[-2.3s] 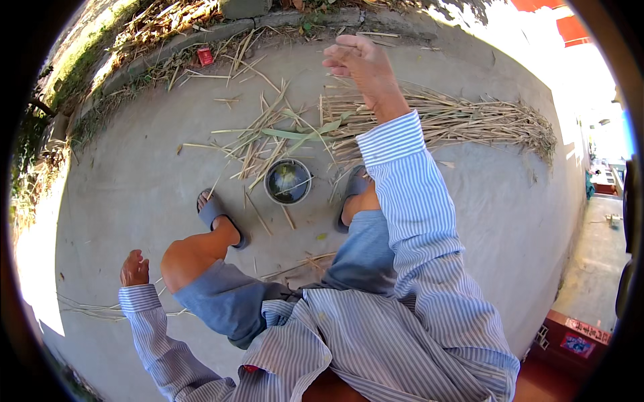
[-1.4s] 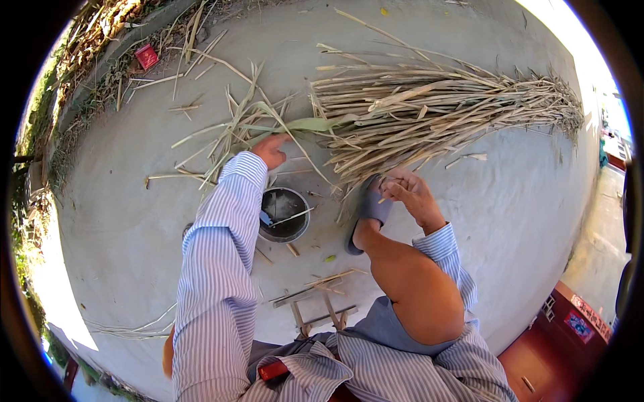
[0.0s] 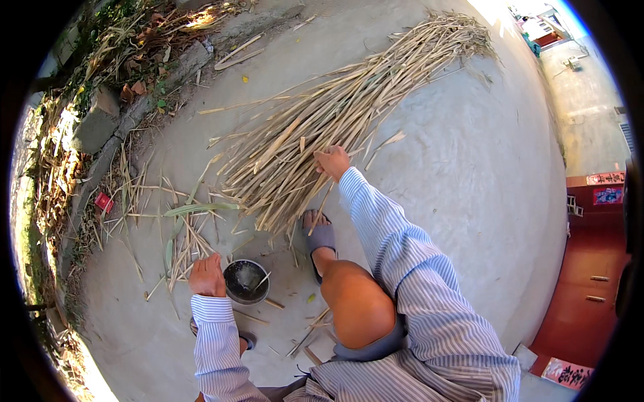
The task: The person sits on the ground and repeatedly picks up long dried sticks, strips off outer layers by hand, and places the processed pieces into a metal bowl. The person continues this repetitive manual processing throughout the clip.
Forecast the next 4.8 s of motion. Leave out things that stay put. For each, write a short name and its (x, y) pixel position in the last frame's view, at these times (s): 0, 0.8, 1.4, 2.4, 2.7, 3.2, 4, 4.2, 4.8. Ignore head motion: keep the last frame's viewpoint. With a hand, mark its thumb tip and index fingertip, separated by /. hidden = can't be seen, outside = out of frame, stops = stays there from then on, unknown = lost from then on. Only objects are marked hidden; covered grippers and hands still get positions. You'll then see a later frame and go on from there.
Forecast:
long dried reed stalk with leaves: (340, 136) (308, 134) (185, 235) (221, 186) (196, 211) (188, 217) (167, 255) (159, 264) (161, 255)
left hand: (222, 259)/(215, 256) (201, 277)/(190, 276) (147, 330)/(140, 332) (116, 328)/(109, 330) (139, 316)/(130, 321) (137, 311)/(127, 316) (124, 329)/(117, 330) (129, 313)/(123, 311) (75, 331)/(73, 335)
right hand: (316, 153)/(322, 165) (228, 184)/(231, 186) (186, 206)/(184, 207) (182, 200)/(184, 204) (160, 236)/(170, 241) (156, 243)/(165, 243) (191, 204)/(195, 207) (185, 215)/(186, 216) (178, 221)/(182, 219)

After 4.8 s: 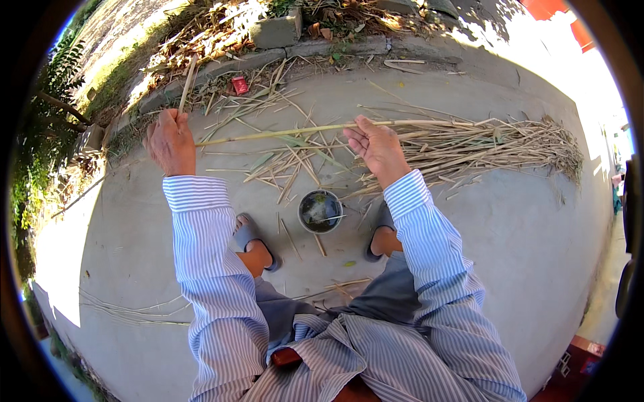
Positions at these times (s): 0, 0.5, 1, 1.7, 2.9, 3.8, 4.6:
long dried reed stalk with leaves: (322, 128) (351, 116) (360, 117) (361, 123) (390, 107) (437, 135) (446, 139)
long dried reed stalk: hidden hidden hidden hidden hidden (415, 97) (416, 128)
left hand: (184, 113)/(175, 114) (250, 127)/(243, 123) (298, 131)/(290, 122) (277, 107)/(264, 98) (229, 142)/(226, 137) (224, 176)/(219, 171) (235, 155)/(229, 152)
right hand: (360, 117)/(355, 120) (374, 109)/(367, 112) (362, 109)/(355, 114) (356, 116)/(349, 122) (404, 102)/(399, 102) (475, 119)/(466, 119) (504, 150)/(494, 141)

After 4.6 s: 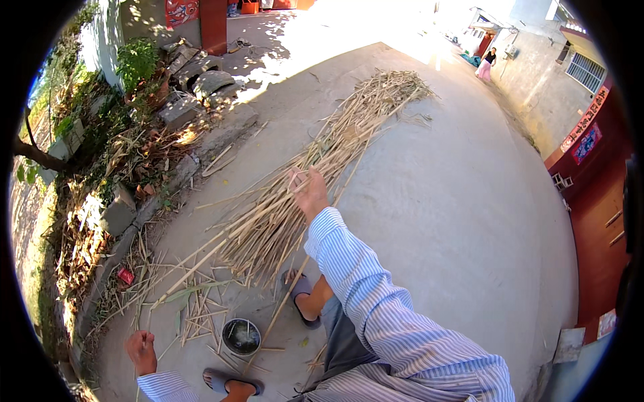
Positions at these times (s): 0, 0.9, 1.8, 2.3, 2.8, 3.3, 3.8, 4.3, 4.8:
long dried reed stalk with leaves: (257, 213) (261, 250) (277, 263) (216, 251) (199, 254) (185, 256) (179, 274) (171, 275) (165, 288)
long dried reed stalk: (236, 223) (222, 263) (233, 250) (201, 277) (207, 278) (185, 323) stops
left hand: (151, 338)/(147, 339) (166, 347)/(165, 346) (156, 366)/(158, 366) (175, 309)/(171, 307) (176, 298)/(176, 295) (178, 289)/(170, 285) (150, 293)/(149, 294) (148, 307)/(145, 307) (131, 314)/(132, 316)
right hand: (312, 166)/(303, 166) (344, 176)/(345, 180) (358, 168)/(357, 169) (338, 142)/(333, 145) (269, 173)/(263, 175) (198, 238)/(197, 237) (186, 241)/(195, 246) (183, 239)/(189, 242) (183, 237)/(186, 238)

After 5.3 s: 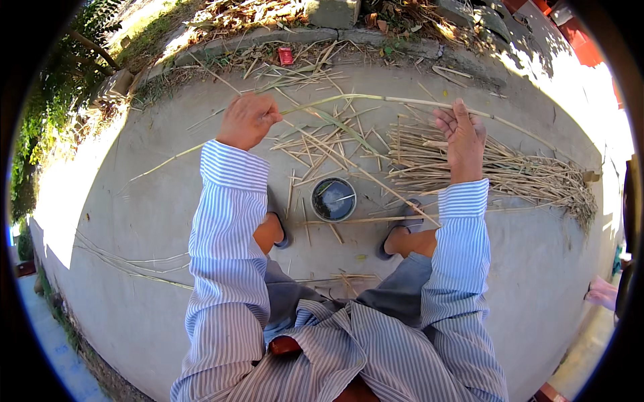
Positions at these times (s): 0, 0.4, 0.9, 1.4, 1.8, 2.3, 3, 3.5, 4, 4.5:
long dried reed stalk with leaves: (357, 96) (370, 102) (368, 114) (368, 115) (283, 159) (344, 129) (345, 117) (352, 115) (367, 105) (376, 104)
left hand: (277, 118)/(268, 113) (336, 117)/(332, 105) (276, 139)/(273, 139) (356, 125)/(348, 123) (346, 135)/(342, 131) (304, 92)/(301, 93) (280, 95)/(279, 100) (334, 126)/(327, 119) (344, 115)/(338, 106) (340, 110)/(336, 103)
right hand: (458, 101)/(447, 106) (432, 97)/(422, 101) (437, 98)/(430, 103) (442, 91)/(432, 89) (419, 101)/(418, 101) (377, 110)/(377, 111) (388, 98)/(385, 105) (382, 99)/(378, 106) (402, 93)/(395, 99) (406, 93)/(392, 106)

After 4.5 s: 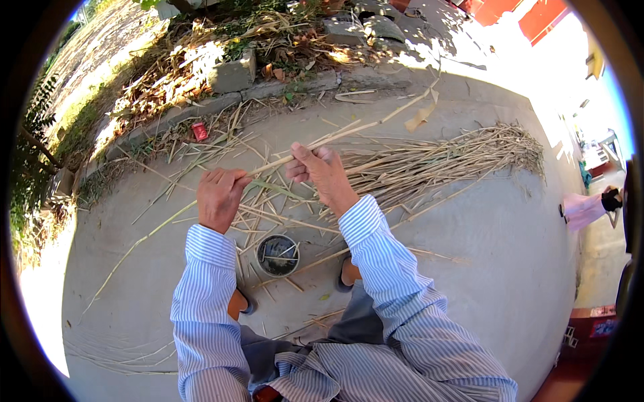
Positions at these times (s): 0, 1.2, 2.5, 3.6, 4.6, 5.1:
long dried reed stalk with leaves: (277, 163) (264, 172) (273, 156) (264, 161) (274, 166) (264, 174)
left hand: (249, 179)/(243, 174) (246, 190)/(245, 187) (219, 184)/(211, 181) (235, 180)/(227, 180) (265, 180)/(258, 175) (191, 161)/(181, 160)
right hand: (298, 144)/(293, 159) (297, 149)/(290, 151) (309, 138)/(300, 138) (321, 143)/(318, 151) (305, 140)/(301, 144) (316, 139)/(313, 145)

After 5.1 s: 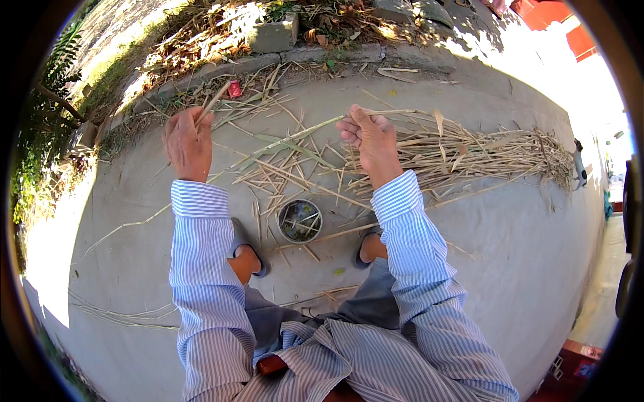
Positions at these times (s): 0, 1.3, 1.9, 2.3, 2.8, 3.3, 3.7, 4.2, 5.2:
long dried reed stalk with leaves: (297, 136) (296, 136) (291, 126) (295, 140) (295, 143) (288, 159) (296, 133) (296, 128) (282, 131)
left hand: (220, 115)/(209, 113) (270, 137)/(269, 140) (289, 137)/(280, 133) (284, 146)/(277, 148) (285, 149)/(277, 151) (277, 166)/(270, 170) (294, 142)/(288, 135) (289, 134)/(283, 129) (273, 134)/(270, 134)
right hand: (356, 106)/(351, 112) (349, 110)/(343, 114) (342, 110)/(336, 110) (350, 114)/(343, 123) (321, 132)/(325, 137) (356, 112)/(350, 118) (345, 115)/(338, 121) (341, 115)/(332, 127) (349, 115)/(341, 120)

